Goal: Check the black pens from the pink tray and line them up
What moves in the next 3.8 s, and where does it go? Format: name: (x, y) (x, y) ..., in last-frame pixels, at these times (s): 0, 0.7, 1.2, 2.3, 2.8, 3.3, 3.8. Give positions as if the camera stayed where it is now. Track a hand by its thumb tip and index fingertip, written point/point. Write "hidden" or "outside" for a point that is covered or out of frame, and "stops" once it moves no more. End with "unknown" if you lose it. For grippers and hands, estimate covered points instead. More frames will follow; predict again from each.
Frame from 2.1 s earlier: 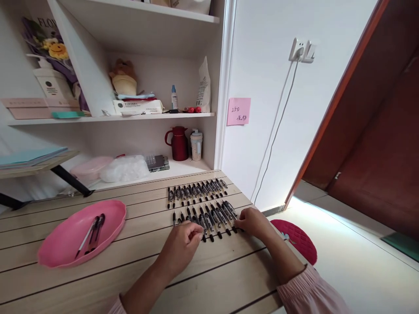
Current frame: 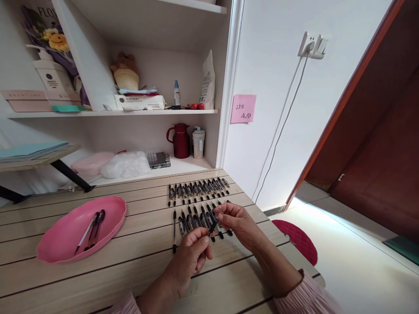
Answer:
black pen: (209, 234) (209, 234) (210, 233) (209, 233) (207, 232) (204, 228) (203, 226)
pen cap: hidden hidden hidden hidden hidden (231, 204) (218, 198)
left hand: (211, 238)/(214, 236) (212, 238)/(216, 235) (212, 238)/(216, 235) (210, 238)/(215, 235) (208, 237)/(213, 233) (206, 234)/(210, 233) (205, 231)/(208, 229)
right hand: (219, 217)/(216, 213) (219, 218)/(215, 218) (217, 220)/(219, 222) (217, 222)/(217, 222) (221, 211)/(218, 210) (233, 207)/(233, 202) (216, 200)/(216, 197)

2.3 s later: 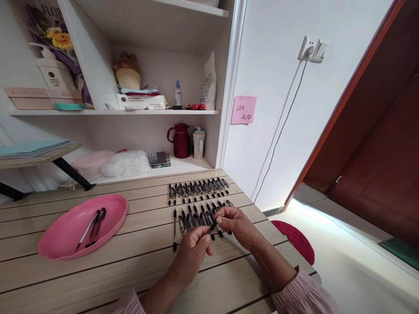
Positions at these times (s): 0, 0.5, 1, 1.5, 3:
black pen: (209, 231) (208, 230) (205, 227) (203, 225) (203, 223)
pen cap: hidden hidden (231, 203) (219, 197) (208, 214)
left hand: (210, 235)/(215, 233) (209, 234)/(214, 231) (207, 232)/(211, 231) (206, 228)/(208, 227) (202, 230)/(204, 230)
right hand: (217, 220)/(217, 221) (222, 210)/(218, 209) (233, 207)/(232, 201) (216, 198)/(217, 196) (204, 221)/(203, 220)

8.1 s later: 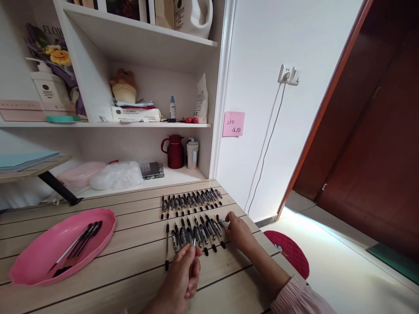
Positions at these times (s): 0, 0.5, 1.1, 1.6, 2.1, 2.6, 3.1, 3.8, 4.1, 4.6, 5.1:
black pen: (193, 254) (197, 250) (200, 244) stops
pen refill: (222, 222) (204, 223) hidden hidden hidden hidden hidden hidden hidden hidden hidden
left hand: (196, 244)/(200, 255) (201, 247)/(204, 260) (201, 249)/(205, 261) (202, 251)/(205, 262) (202, 252)/(206, 261) (202, 251)/(206, 259) stops
right hand: (232, 232)/(227, 223) (209, 215)/(209, 212) (205, 225)/(203, 221) (206, 227)/(205, 225) stops

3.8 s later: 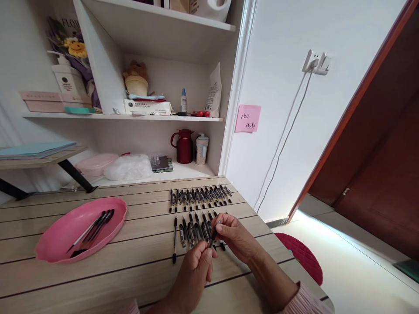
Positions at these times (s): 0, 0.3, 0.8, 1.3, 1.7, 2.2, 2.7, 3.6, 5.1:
black pen: (211, 240) (211, 240) (210, 240) (211, 239) (211, 240) (209, 240) (209, 241) (212, 238) (130, 216)
left hand: (213, 248)/(218, 256) (212, 248)/(217, 257) (212, 247)/(216, 255) (212, 248)/(216, 255) (212, 247)/(216, 255) (211, 248)/(214, 257) (212, 249)/(214, 258) (212, 249)/(214, 258) (133, 218)/(134, 214)
right hand: (217, 227)/(216, 227) (217, 227)/(216, 226) (217, 227)/(216, 226) (217, 226)/(215, 224) (217, 225)/(215, 225) (232, 217)/(232, 216) (235, 217)/(233, 216) (220, 221)/(217, 214) (252, 256)/(250, 260)

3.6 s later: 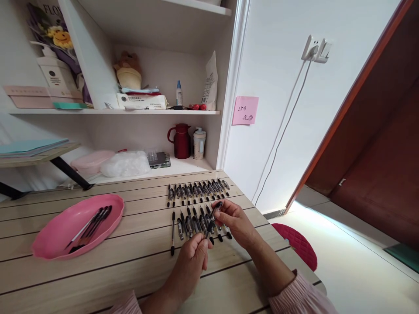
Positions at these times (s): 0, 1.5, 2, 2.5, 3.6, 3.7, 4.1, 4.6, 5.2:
black pen: (208, 230) (124, 212) (95, 222) hidden hidden hidden hidden hidden hidden
black pen: hidden (224, 228) (224, 228) (224, 228) (202, 242) (199, 242) (200, 241) (207, 234) (208, 231)
pen refill: hidden hidden hidden hidden hidden hidden (226, 219) (212, 214) hidden
left hand: (208, 241)/(211, 250) (128, 214)/(130, 210) (100, 211)/(99, 208) (115, 220)/(117, 219) (202, 224)/(204, 228) (201, 225)/(204, 230) (205, 230)/(210, 239) (209, 233)/(212, 242) (210, 234)/(213, 242)
right hand: (216, 214)/(213, 207) (248, 247)/(246, 250) (245, 247)/(243, 250) (246, 246)/(244, 250) (227, 238)/(227, 239) (233, 228)/(232, 225) (233, 228)/(228, 221) (216, 203)/(215, 204) (213, 209)/(214, 214)

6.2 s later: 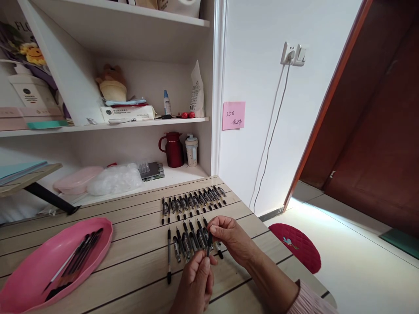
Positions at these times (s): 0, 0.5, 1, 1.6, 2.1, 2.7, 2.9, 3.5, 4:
pen cap: hidden hidden hidden hidden hidden (219, 225) (223, 222) (220, 212) (212, 229)
right hand: (211, 230)/(211, 231) (211, 232)/(213, 233) (213, 231)/(210, 230) (213, 231)/(210, 230) (213, 231)/(213, 232) (222, 227)/(222, 221) (226, 227)/(224, 219) (221, 214)/(220, 210) (209, 234)/(209, 228)

